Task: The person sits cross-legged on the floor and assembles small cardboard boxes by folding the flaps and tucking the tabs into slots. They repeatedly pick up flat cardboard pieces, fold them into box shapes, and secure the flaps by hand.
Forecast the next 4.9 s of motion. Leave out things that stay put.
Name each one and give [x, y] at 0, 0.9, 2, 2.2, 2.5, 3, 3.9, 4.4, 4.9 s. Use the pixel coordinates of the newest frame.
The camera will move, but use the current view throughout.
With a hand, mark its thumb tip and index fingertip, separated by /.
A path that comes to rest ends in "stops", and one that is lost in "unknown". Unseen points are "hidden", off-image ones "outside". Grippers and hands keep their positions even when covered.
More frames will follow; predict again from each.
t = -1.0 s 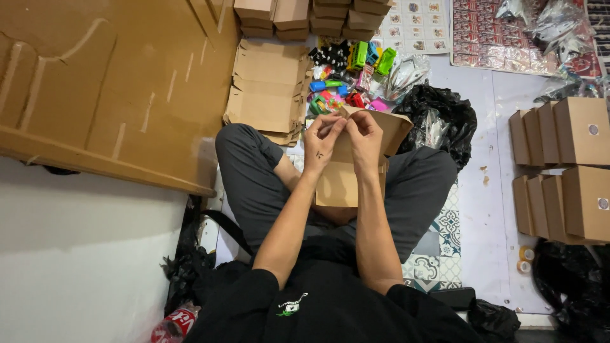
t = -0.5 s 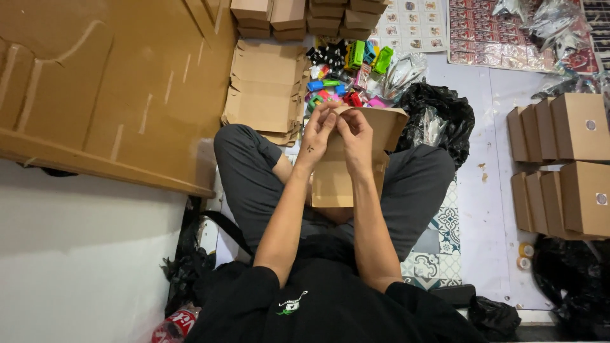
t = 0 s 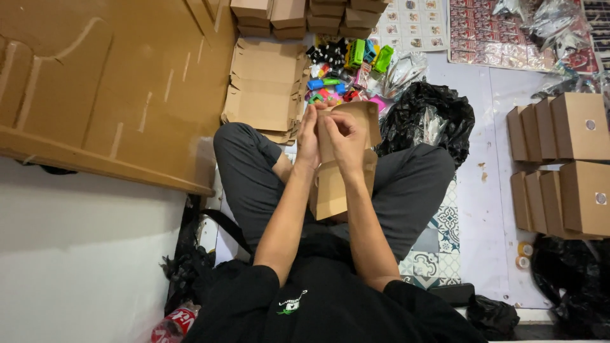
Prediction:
brown cardboard clamshell box: [344, 160] [317, 128] [348, 108] [345, 113] [342, 119] [334, 124] [320, 113] [315, 103] [313, 104]
left hand: [310, 105]/[324, 106] [262, 108]/[264, 107] [318, 116]/[305, 107] [312, 120]/[300, 112] [315, 118]/[296, 100] [356, 94]/[363, 70] [356, 106]/[342, 108] [350, 114]/[345, 113] [348, 113]/[342, 113]
right hand: [325, 118]/[326, 117] [364, 131]/[375, 118] [376, 131]/[389, 118] [387, 122]/[396, 108] [384, 120]/[386, 109] [373, 123]/[374, 111] [356, 119]/[356, 110] [354, 122]/[357, 112] [351, 121]/[354, 111]

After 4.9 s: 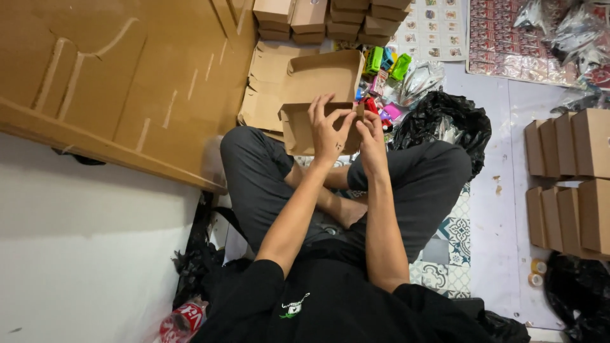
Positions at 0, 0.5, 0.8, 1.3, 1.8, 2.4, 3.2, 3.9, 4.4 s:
brown cardboard clamshell box: [322, 103] [326, 96] [328, 94] [332, 91] [332, 97] [338, 100] [332, 104] [329, 105] [328, 100]

